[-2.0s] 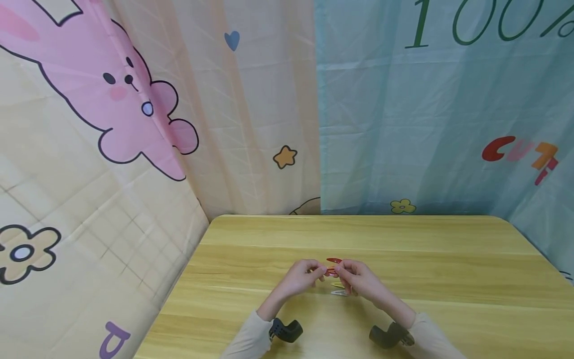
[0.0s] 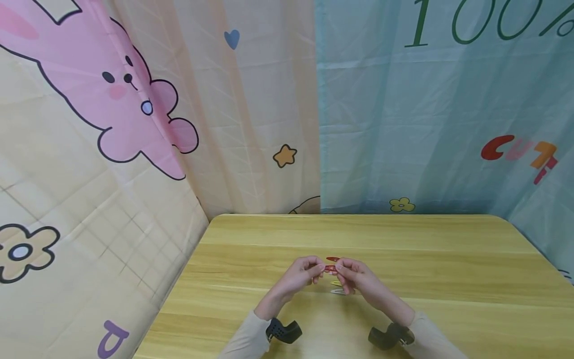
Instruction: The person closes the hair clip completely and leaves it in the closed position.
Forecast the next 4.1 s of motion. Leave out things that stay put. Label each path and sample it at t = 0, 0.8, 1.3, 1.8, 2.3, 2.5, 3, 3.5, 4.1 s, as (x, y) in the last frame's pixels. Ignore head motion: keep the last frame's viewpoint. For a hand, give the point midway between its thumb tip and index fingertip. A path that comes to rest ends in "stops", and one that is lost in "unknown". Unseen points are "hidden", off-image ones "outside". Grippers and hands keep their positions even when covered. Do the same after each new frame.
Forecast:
red snap hair clip: (330, 268) (329, 269) (329, 269) (329, 269) (329, 260) (332, 255) stops
left hand: (323, 271) (323, 272) (322, 272) (321, 274) (318, 276) (317, 278) (318, 281) stops
right hand: (334, 272) (333, 273) (334, 273) (334, 273) (335, 263) (338, 256) (341, 253) stops

